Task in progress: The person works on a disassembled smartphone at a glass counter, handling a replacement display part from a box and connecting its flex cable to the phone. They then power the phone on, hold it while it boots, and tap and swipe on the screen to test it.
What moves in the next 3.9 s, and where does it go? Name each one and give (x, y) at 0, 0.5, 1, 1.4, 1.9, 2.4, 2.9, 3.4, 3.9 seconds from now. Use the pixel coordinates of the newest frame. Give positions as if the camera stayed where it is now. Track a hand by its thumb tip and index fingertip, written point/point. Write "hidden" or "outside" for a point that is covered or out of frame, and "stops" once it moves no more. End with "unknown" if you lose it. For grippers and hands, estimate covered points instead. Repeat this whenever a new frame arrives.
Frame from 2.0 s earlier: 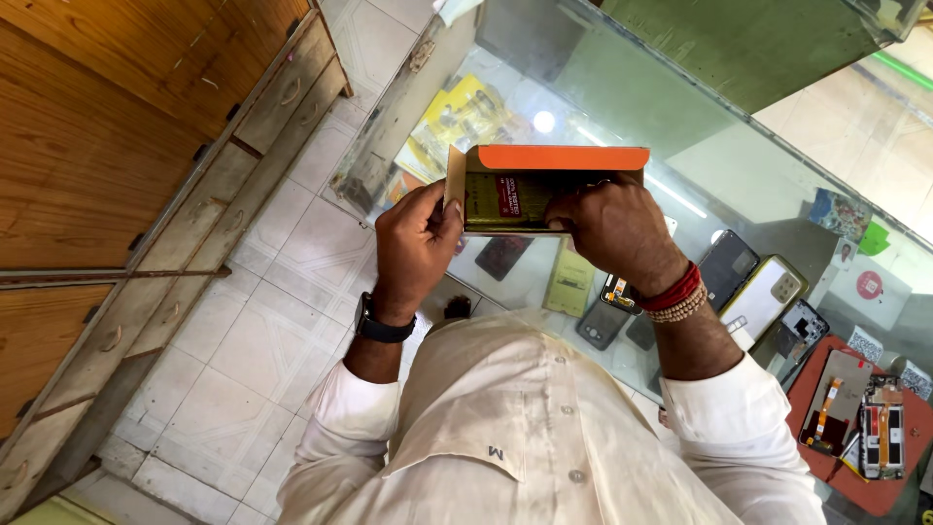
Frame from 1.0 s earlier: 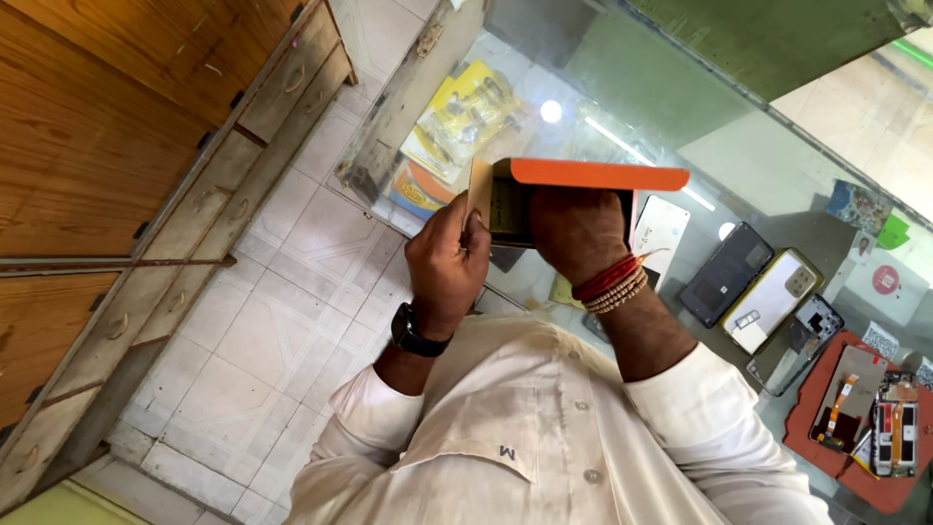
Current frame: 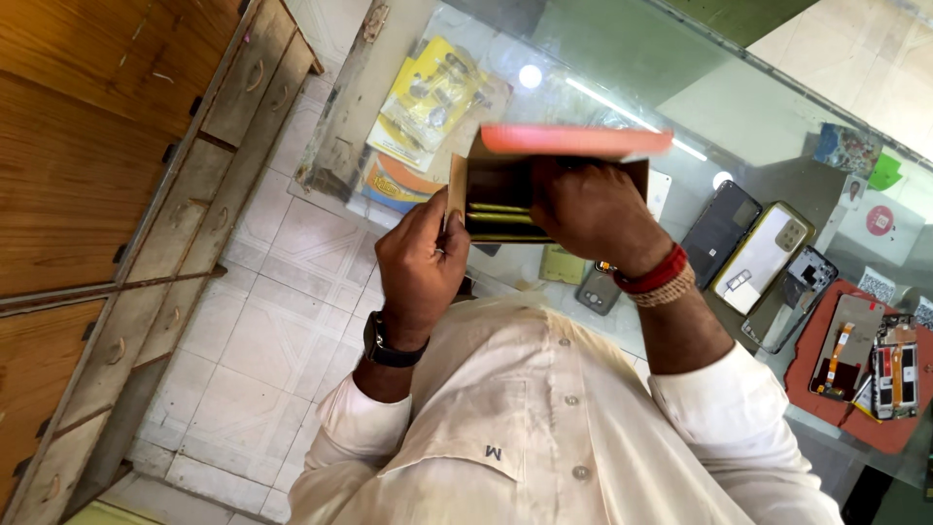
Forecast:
orange cardboard box: (551, 187) (533, 178) (480, 145) stops
yellow display sleeve with red label: hidden (462, 201) (481, 183) (584, 283) (727, 333) (793, 349) (745, 337) (769, 346) (799, 343)
replacement display with silver back and orange flex cable: hidden hidden hidden hidden (680, 332) (751, 350) (790, 352) (767, 366) (762, 368)
left hand: (454, 214)/(448, 184) (425, 203)/(414, 174) (394, 178)/(350, 135) (542, 333)/(593, 249) (634, 352)/(693, 286) (665, 343)/(724, 283) (646, 340)/(681, 277) (671, 355)/(704, 285) (697, 320)/(721, 313)
right hand: (539, 197)/(549, 190) (517, 207)/(512, 177) (546, 211)/(558, 202) (579, 295)/(568, 278) (702, 343)/(711, 329) (775, 354)/(768, 367) (873, 376)/(848, 365) (846, 370)/(818, 366) (832, 357)/(806, 367)

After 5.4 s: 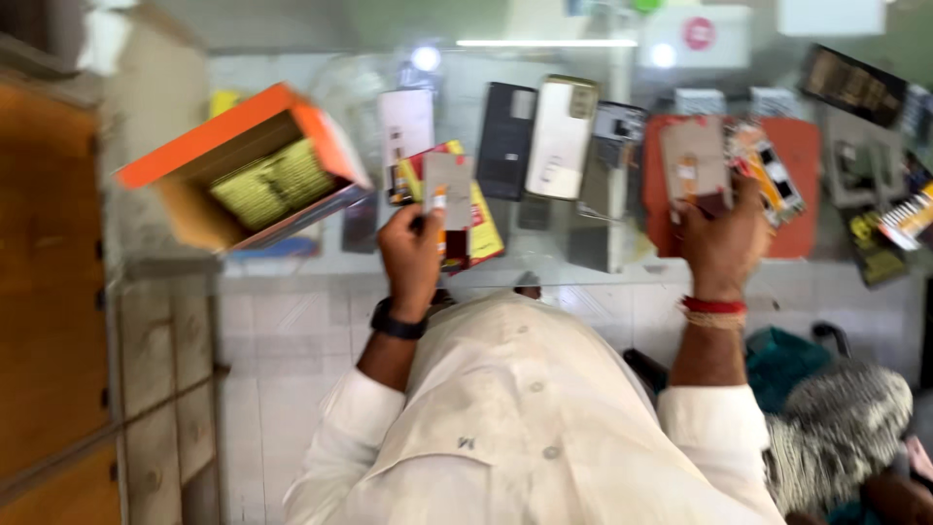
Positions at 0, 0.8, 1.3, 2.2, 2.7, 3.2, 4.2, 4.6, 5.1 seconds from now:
replacement display with silver back and orange flex cable: (448, 204) (433, 231) (429, 237) (433, 227) (641, 229) (785, 224) (810, 215) (809, 218) (875, 218)
display panel with beige back and orange flex cable: (695, 165) (515, 196) (473, 202) (464, 166) (463, 200) stops
opened smartphone chassis: (767, 172) (767, 172) (767, 172) (767, 172) (767, 172) (767, 172) (711, 191) (728, 186) (711, 212)
left hand: (439, 210)/(436, 214) (418, 234)/(420, 222) (412, 238)/(414, 241) (414, 231)/(419, 228) (585, 218)/(587, 202) (768, 205)/(763, 207) (699, 156)/(685, 135) (721, 153)/(718, 132) (719, 175)/(718, 139)
right hand: (679, 201)/(731, 176) (509, 225)/(534, 204) (467, 232)/(502, 209) (477, 245)/(496, 218) (642, 255)/(632, 225) (828, 243)/(754, 225) (844, 231)/(780, 212) (850, 236)/(778, 212) (921, 245)/(826, 206)

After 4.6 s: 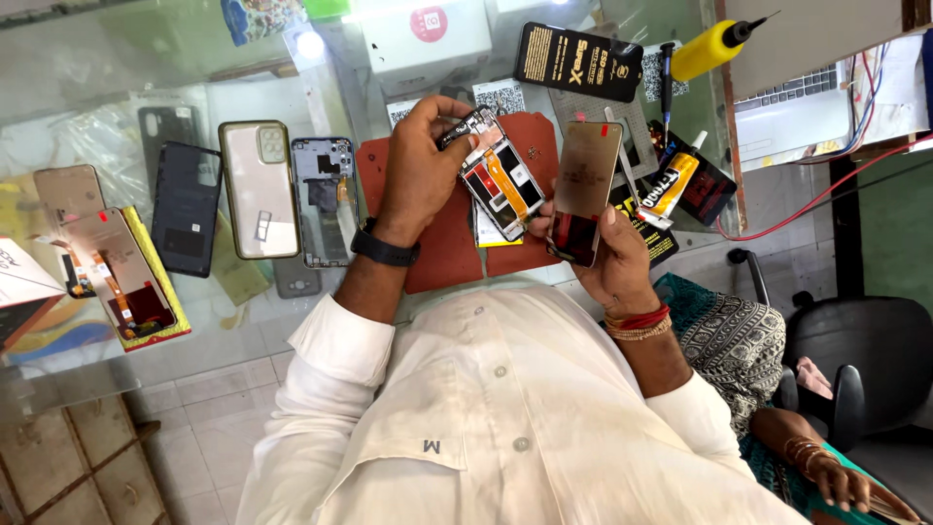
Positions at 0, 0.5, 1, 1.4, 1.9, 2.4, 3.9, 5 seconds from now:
replacement display with silver back and orange flex cable: (583, 191) (631, 186) (588, 186) (622, 166) (644, 150) (616, 181) (473, 184) (451, 174)
opened smartphone chassis: (493, 172) (474, 208) (498, 227) (482, 194) (473, 183) (485, 186) (473, 198) (452, 187)
left hand: (480, 136)/(470, 114) (473, 164)/(463, 124) (512, 196)/(486, 190) (488, 177)/(472, 149) (444, 181)/(441, 137) (467, 200)/(450, 152) (476, 225)/(466, 167) (420, 134)/(409, 126)
right hand: (615, 208)/(561, 186) (667, 212)/(594, 176) (625, 211)/(556, 176) (642, 212)/(586, 154) (633, 199)/(625, 126) (598, 238)/(602, 159) (479, 266)/(495, 183) (476, 246)/(494, 199)

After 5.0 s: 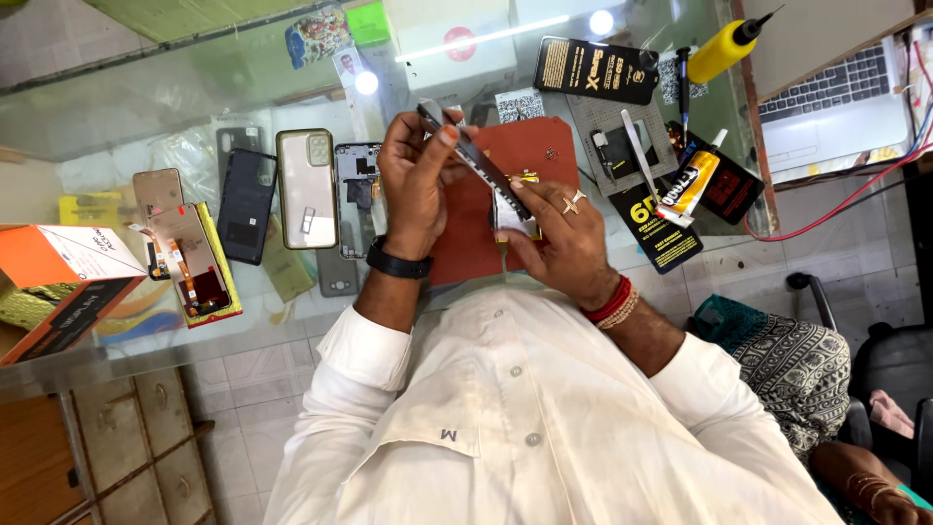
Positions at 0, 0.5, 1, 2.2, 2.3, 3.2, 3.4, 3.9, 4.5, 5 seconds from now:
opened smartphone chassis: (475, 168) (492, 167) (472, 198) (485, 196) (486, 197) (490, 199) (496, 202) (503, 205) (513, 207) (515, 217)
left hand: (450, 127)/(442, 122) (418, 147)/(431, 120) (397, 159)/(497, 133) (442, 169)/(526, 147) (445, 170)/(526, 149) (451, 175)/(533, 162) (462, 173)/(539, 166) (464, 157)/(533, 161) (478, 158)/(543, 164) (485, 156)/(547, 164)
right hand: (501, 231)/(516, 184) (531, 218)/(526, 195) (514, 238)/(527, 213) (482, 211)/(477, 198) (483, 211)/(478, 198) (485, 213)/(475, 202) (487, 215)/(482, 205) (500, 210)/(493, 197) stops

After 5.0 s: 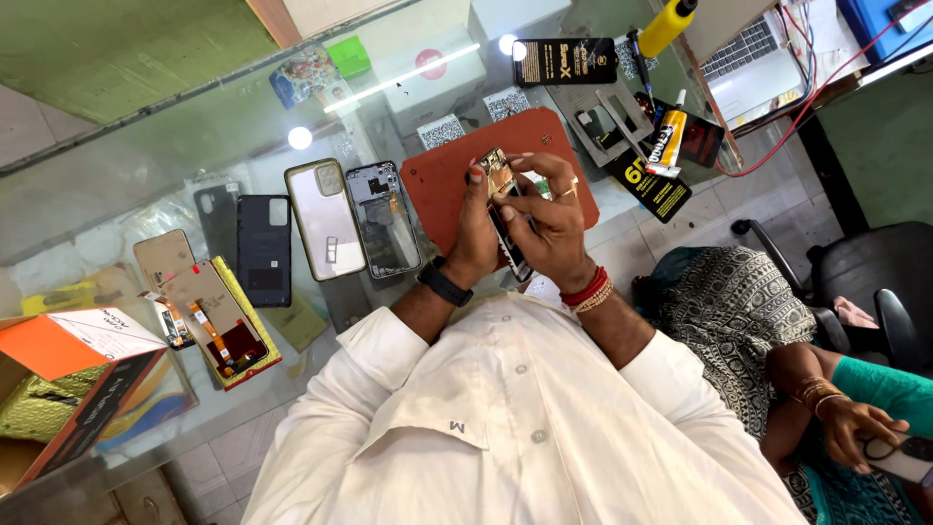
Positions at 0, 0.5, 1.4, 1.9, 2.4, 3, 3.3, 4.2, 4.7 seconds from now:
opened smartphone chassis: (509, 209) (482, 186) (457, 149) (473, 153) (487, 159) (491, 156) (491, 156) (468, 151) (464, 146)
white phone battery with yellow edges: (536, 185) (536, 185) (528, 188) (544, 157) (496, 165) (500, 164) (500, 163) (477, 154) (468, 139)
left hand: (468, 160)/(522, 158) (418, 139)/(490, 132) (413, 103)/(450, 73) (429, 117)/(471, 84) (458, 132)/(490, 97) (470, 133)/(491, 97) (472, 135)/(493, 99) (432, 127)/(471, 95) (391, 135)/(450, 101)
right hand: (502, 208)/(493, 195) (570, 183)/(568, 167) (517, 212)/(550, 174) (535, 188)/(563, 138) (496, 198)/(494, 138) (499, 199)/(494, 136) (497, 199)/(493, 136) (479, 190)/(484, 148) (483, 181)/(475, 149)

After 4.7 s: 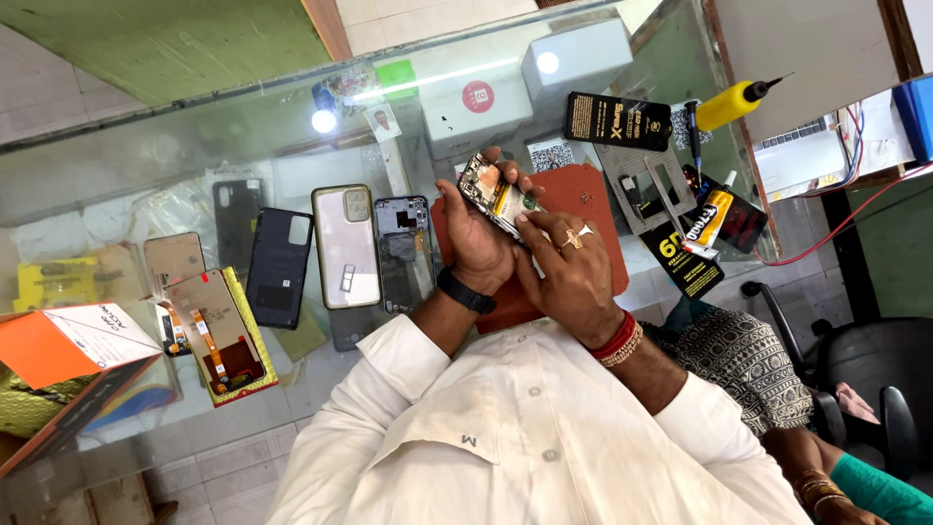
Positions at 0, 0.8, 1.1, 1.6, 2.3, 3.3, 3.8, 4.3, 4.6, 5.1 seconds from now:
opened smartphone chassis: (506, 207) (530, 225) (533, 229) stops
left hand: (434, 182)/(498, 155) (522, 215)/(513, 198) (533, 217)/(520, 199) (533, 222)/(520, 203) stops
right hand: (520, 247)/(518, 215) (545, 247)/(553, 231) (549, 225)/(549, 224) (550, 231)/(550, 230) stops

